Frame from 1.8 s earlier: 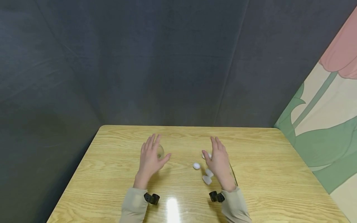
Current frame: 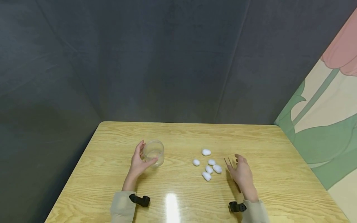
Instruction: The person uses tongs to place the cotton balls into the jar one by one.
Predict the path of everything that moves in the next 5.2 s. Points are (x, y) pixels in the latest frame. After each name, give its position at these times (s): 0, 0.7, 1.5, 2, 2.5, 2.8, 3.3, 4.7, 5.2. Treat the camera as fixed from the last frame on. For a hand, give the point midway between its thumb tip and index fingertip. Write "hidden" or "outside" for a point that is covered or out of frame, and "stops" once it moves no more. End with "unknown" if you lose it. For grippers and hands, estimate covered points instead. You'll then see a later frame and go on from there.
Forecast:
metal tweezers: (230, 169) (231, 173) (233, 171) (233, 168) (233, 170) (232, 173) (228, 176) (228, 175) (226, 171)
right hand: (237, 161) (235, 170) (240, 172) (241, 170) (240, 174) (237, 176) (235, 180) (235, 178) (233, 175)

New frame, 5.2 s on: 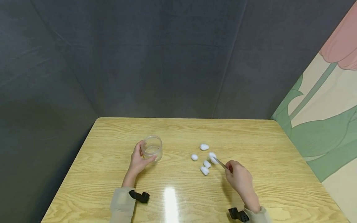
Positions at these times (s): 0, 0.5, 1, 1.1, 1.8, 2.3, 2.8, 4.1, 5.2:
metal tweezers: (224, 165) (218, 160) (211, 156) (210, 155) (199, 152) (190, 149) (182, 148) (165, 148) (176, 147)
white cotton ball: (213, 157) (206, 151) (200, 147) (198, 146) (186, 143) (178, 142) (170, 140) (155, 146) (158, 150)
right hand: (230, 169) (224, 164) (217, 159) (216, 158) (205, 154) (197, 153) (189, 151) (172, 151) (182, 150)

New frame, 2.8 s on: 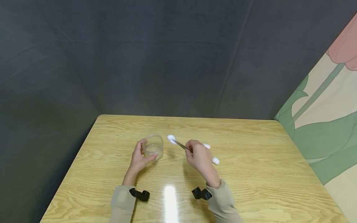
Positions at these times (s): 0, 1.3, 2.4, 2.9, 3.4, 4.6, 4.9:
metal tweezers: (184, 147) (167, 147) (177, 146) (184, 146) (190, 146) (206, 147) (208, 147)
white cotton ball: (172, 139) (156, 144) (159, 149) stops
right hand: (190, 150) (174, 150) (184, 149) (191, 149) (197, 149) (212, 150) (214, 150)

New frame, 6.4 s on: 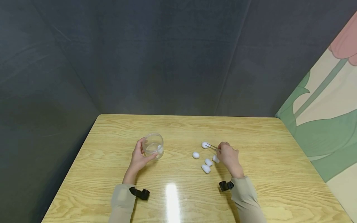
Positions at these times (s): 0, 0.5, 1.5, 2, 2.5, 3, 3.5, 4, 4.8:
metal tweezers: (216, 148) (216, 149) (215, 146) (214, 145) (211, 145) (207, 143) (202, 142) (197, 141) (189, 141)
white cotton ball: (206, 145) (206, 145) (204, 142) (203, 140) (199, 139) (195, 137) (190, 136) (185, 136) (176, 136)
right hand: (223, 151) (222, 151) (222, 149) (221, 147) (218, 146) (214, 145) (209, 144) (205, 143) (196, 144)

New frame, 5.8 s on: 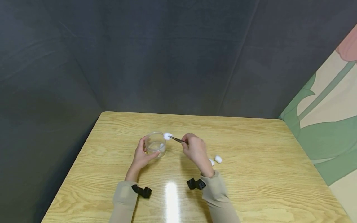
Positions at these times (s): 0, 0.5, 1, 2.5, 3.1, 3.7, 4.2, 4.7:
metal tweezers: (180, 141) (173, 143) (170, 143) (167, 143) (170, 142) (177, 143) (182, 142) (189, 143)
white cotton ball: (167, 136) (162, 139) (159, 140) (157, 148) stops
right hand: (187, 143) (181, 145) (178, 145) (174, 145) (178, 145) (183, 145) (189, 145) (196, 146)

